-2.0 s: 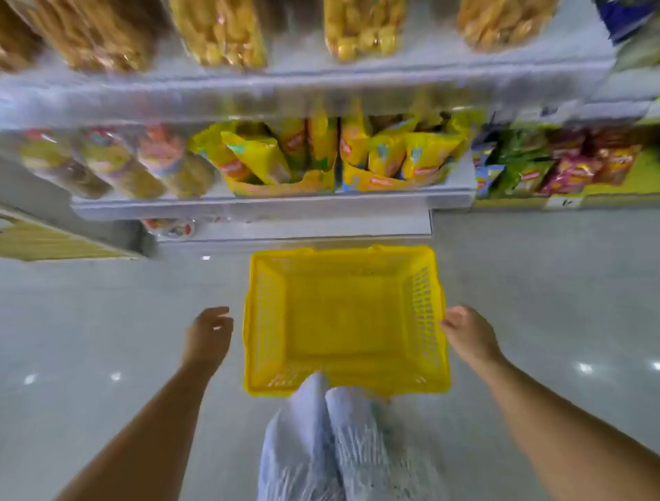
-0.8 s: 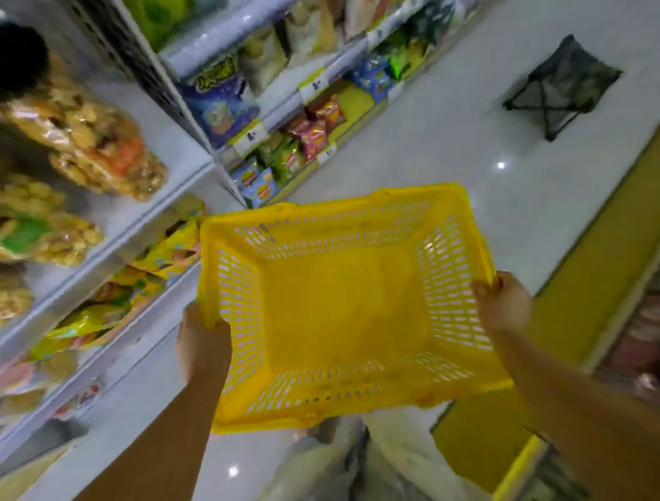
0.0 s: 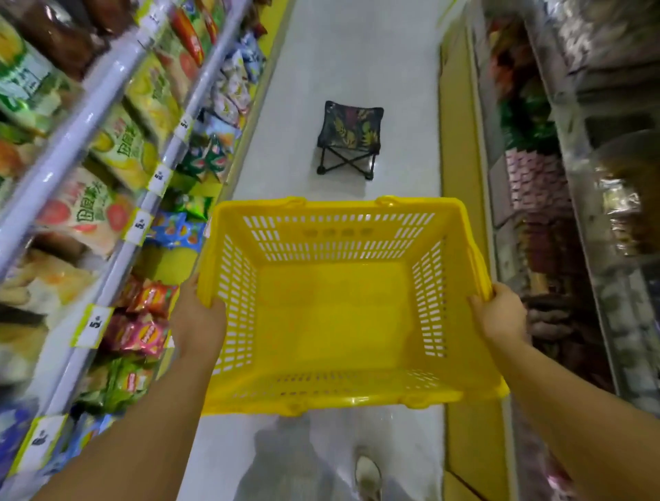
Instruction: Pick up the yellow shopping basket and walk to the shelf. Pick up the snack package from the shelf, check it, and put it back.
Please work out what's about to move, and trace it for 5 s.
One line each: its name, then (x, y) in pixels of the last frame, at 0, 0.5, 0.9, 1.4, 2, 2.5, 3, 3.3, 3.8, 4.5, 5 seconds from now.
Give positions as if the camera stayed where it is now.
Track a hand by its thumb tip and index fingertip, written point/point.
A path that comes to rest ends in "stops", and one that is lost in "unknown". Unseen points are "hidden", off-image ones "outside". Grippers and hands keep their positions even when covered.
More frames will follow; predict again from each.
yellow shopping basket: (345, 306) (371, 161) (409, 77) (417, 22) outside outside (413, 28) (409, 50) (409, 70) (409, 62) (441, 46)
left hand: (216, 296)/(194, 275) (270, 128)/(256, 114) (319, 51)/(306, 39) outside outside outside (370, 20)/(364, 13) (369, 44)/(365, 39) (373, 56)/(369, 49) (440, 69)/(447, 68) (467, 49)/(472, 49)
right hand: (473, 295)/(484, 293) (480, 177)/(489, 182) (504, 83)/(512, 87) (497, 26)/(502, 31) outside outside/(490, 0) (459, 41)/(467, 36) (453, 62)/(459, 57) (452, 77)/(458, 71) (447, 83)/(454, 79) (459, 62)/(464, 61)

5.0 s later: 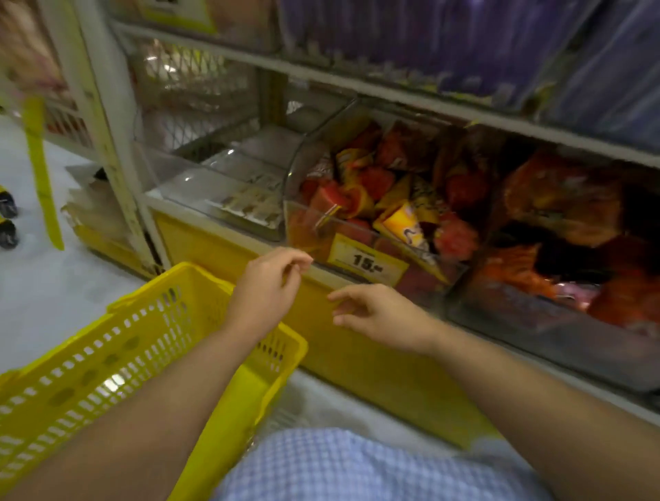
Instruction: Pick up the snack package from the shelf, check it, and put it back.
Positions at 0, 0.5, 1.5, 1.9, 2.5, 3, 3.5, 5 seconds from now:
purple and white seaweed roll packet: (578, 25) (578, 25) (594, 34) outside outside (565, 288) (551, 304) (592, 266)
left hand: (293, 269)/(309, 261) (590, 40)/(643, 19) outside outside outside (608, 271)/(599, 257) (576, 251)/(616, 267) (563, 340)/(596, 283)
right hand: (332, 319)/(325, 298) outside outside unknown

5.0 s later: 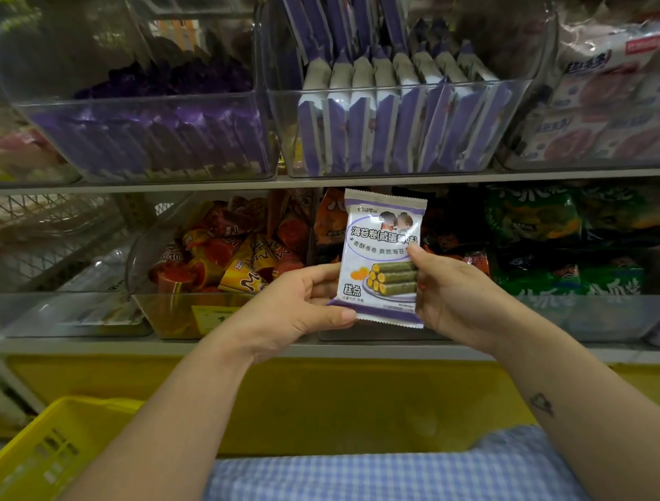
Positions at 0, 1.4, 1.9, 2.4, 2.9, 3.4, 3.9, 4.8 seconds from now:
purple and white seaweed roll packet: (381, 258) (372, 272) (352, 259) (340, 248) (340, 256) (336, 253) (335, 246) (241, 2)
left hand: (354, 320)/(361, 270) (358, 305)/(380, 263) (313, 254)/(307, 228) (293, 244)/(293, 224) (358, 281)/(300, 217) (325, 273)/(276, 237) (331, 266)/(322, 226) (284, 82)/outside
right hand: (404, 246)/(370, 258) (371, 287)/(371, 246) (380, 290)/(384, 235) (410, 261)/(416, 256) (387, 274)/(390, 274) (386, 279)/(390, 280) (379, 268)/(395, 266) (225, 102)/(223, 26)

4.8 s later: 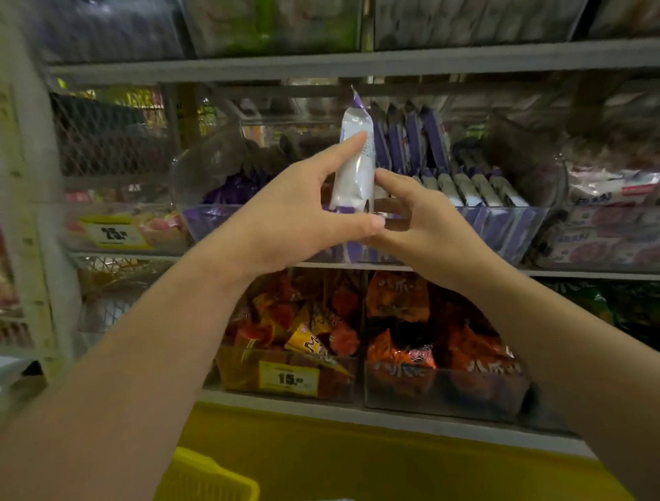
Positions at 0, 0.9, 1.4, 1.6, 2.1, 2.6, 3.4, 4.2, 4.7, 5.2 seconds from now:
purple and white seaweed roll packet: (355, 170) (364, 187) (367, 210) stops
purple and white seaweed roll packet: (383, 224) (383, 224) (379, 206) (378, 204) (386, 168) (423, 168) (440, 301) (428, 321) (422, 321) (438, 310)
left hand: (385, 223)/(363, 129) (376, 174)/(371, 161) (370, 193)/(358, 212) (369, 193)/(362, 209) (367, 193)/(360, 209) (382, 164)/(371, 145) (429, 272)/(431, 262) (397, 277)/(417, 281) (386, 266)/(406, 273) (408, 306)/(428, 306)
right hand: (343, 230)/(342, 182) (372, 212)/(362, 211) (375, 222)/(373, 226) (374, 211)/(363, 218) (374, 161)/(379, 157) (468, 180)/(472, 175) (452, 274)/(438, 271) (455, 277)/(425, 285) (437, 307)/(411, 316) (462, 291)/(422, 301)

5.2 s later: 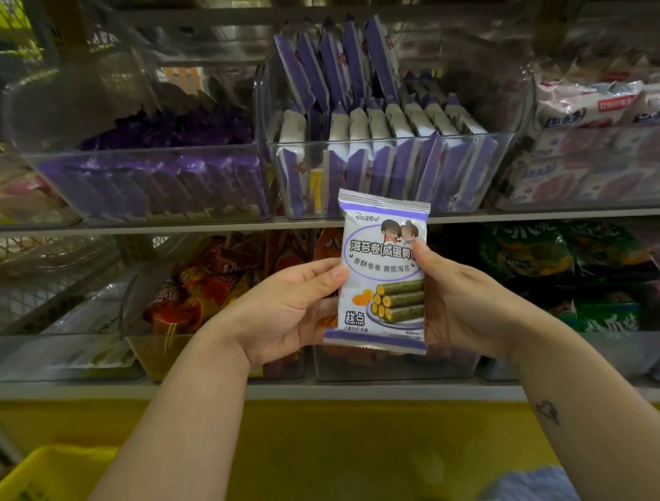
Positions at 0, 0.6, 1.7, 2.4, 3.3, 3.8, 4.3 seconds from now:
purple and white seaweed roll packet: (382, 272) (385, 232) (334, 223) (328, 224) (332, 223) (334, 168) (305, 74)
left hand: (347, 269)/(374, 266) (370, 248)/(368, 205) (291, 217)/(293, 185) (289, 214)/(289, 196) (305, 230)/(315, 201) (339, 219)/(298, 143) (281, 20)/outside
right hand: (412, 246)/(368, 261) (410, 227)/(373, 206) (386, 286)/(380, 249) (395, 246)/(366, 226) (383, 266)/(358, 236) (411, 208)/(386, 189) (323, 98)/(340, 50)

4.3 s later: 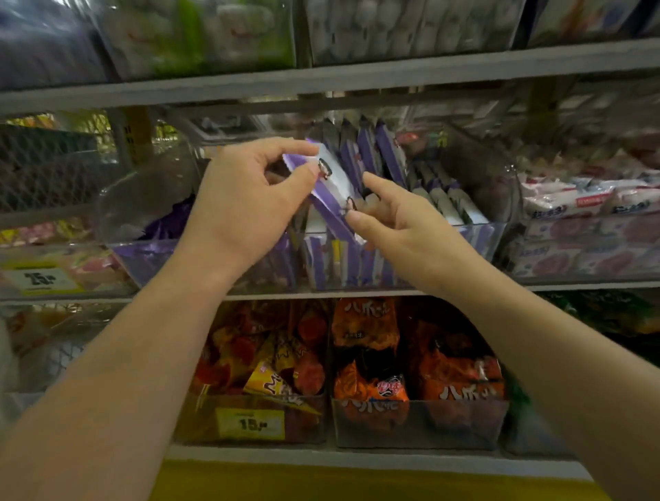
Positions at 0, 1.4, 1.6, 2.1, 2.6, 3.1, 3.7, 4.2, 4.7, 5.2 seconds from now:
purple and white seaweed roll packet: (330, 191) (332, 230) (331, 228) (336, 240) stops
purple and white seaweed roll packet: (353, 263) (353, 263) (354, 252) (362, 232) (391, 181) (391, 181) (400, 332) (389, 347) (376, 367) (396, 327)
left hand: (313, 162)/(318, 144) (347, 224)/(350, 210) (339, 203)/(345, 219) (337, 217)/(336, 236) (342, 196)/(353, 201) (385, 179)/(372, 145) (391, 320)/(392, 284) (365, 313)/(382, 303) (342, 298)/(366, 304) (371, 353)/(388, 327)
right hand: (344, 208)/(356, 166) (349, 241)/(335, 241) (346, 241)/(333, 243) (347, 201)/(342, 205) (380, 140)/(402, 138) (394, 204)/(423, 174) (402, 296)/(392, 282) (401, 306)/(384, 311) (409, 301)/(372, 314) (417, 324)/(383, 320)

